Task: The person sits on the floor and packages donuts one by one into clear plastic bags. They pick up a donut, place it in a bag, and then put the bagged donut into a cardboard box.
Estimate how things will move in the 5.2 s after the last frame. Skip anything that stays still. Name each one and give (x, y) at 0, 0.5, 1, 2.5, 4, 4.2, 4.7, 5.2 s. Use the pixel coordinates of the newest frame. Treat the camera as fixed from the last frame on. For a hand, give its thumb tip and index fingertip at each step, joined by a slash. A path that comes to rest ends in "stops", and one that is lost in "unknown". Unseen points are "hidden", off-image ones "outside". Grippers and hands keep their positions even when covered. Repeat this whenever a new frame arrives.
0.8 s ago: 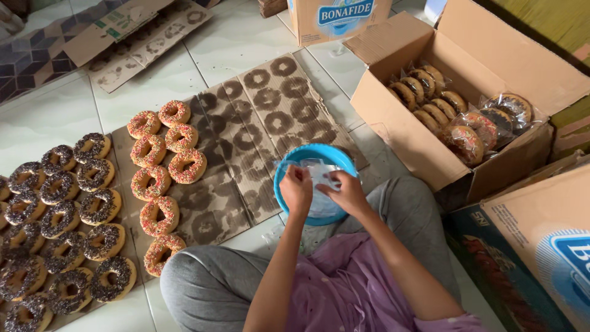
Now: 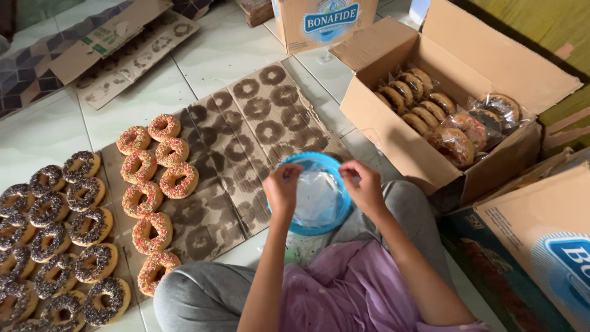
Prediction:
rainbow sprinkle donut: (179, 181) (179, 181) (179, 181) (179, 181) (311, 168) (314, 172) (316, 170) (309, 168)
clear plastic bag: (318, 189) (330, 193) (322, 203) (216, 167) (299, 161) (304, 164) (308, 165) (307, 170)
left hand: (298, 167)/(296, 166) (318, 173)/(302, 157) (314, 174)/(318, 187) (194, 167)/(200, 165) (279, 167)/(270, 156) (290, 169)/(287, 155) (304, 171)/(310, 160) (308, 176)/(310, 164)
right hand: (339, 175)/(341, 162) (341, 164)/(337, 165) (344, 174)/(331, 189) (249, 191)/(249, 180) (311, 181)/(338, 145) (312, 188)/(339, 151) (315, 188)/(341, 151) (320, 191)/(333, 152)

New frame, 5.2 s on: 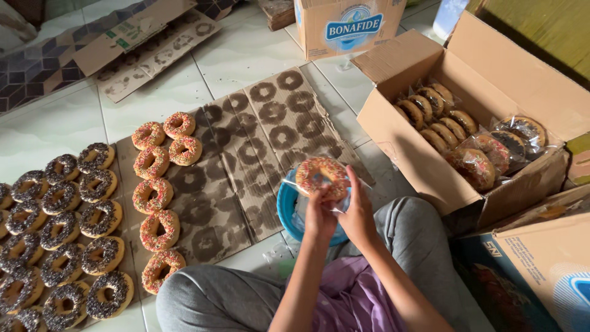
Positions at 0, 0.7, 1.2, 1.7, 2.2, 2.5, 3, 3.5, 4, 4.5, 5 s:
rainbow sprinkle donut: (323, 179) (292, 170) (317, 182) (313, 177) (291, 177) (301, 189) (311, 186) (330, 191) (344, 207) (353, 216) (347, 211)
clear plastic bag: (323, 183) (298, 178) (318, 184) (316, 181) (293, 179) (303, 190) (312, 187) (327, 190) (341, 203) (351, 212) (345, 208)
left hand: (322, 188)/(325, 176) (299, 179)/(289, 165) (290, 184)/(308, 173) (276, 177)/(310, 165) (259, 178)/(287, 164) (274, 186)/(298, 174) (288, 188)/(311, 177) (303, 191)/(310, 190) (317, 193)/(320, 195) (327, 198)/(328, 199) (320, 192)/(322, 193)
right hand: (335, 205)/(352, 167) (356, 178)/(348, 179) (333, 202)/(334, 200) (318, 218)/(319, 214) (355, 213)/(353, 208) (344, 198)/(339, 183) (327, 194)/(328, 188) (347, 172)/(345, 171) (365, 183)/(364, 180) (374, 195)/(368, 195) (371, 203)/(372, 204)

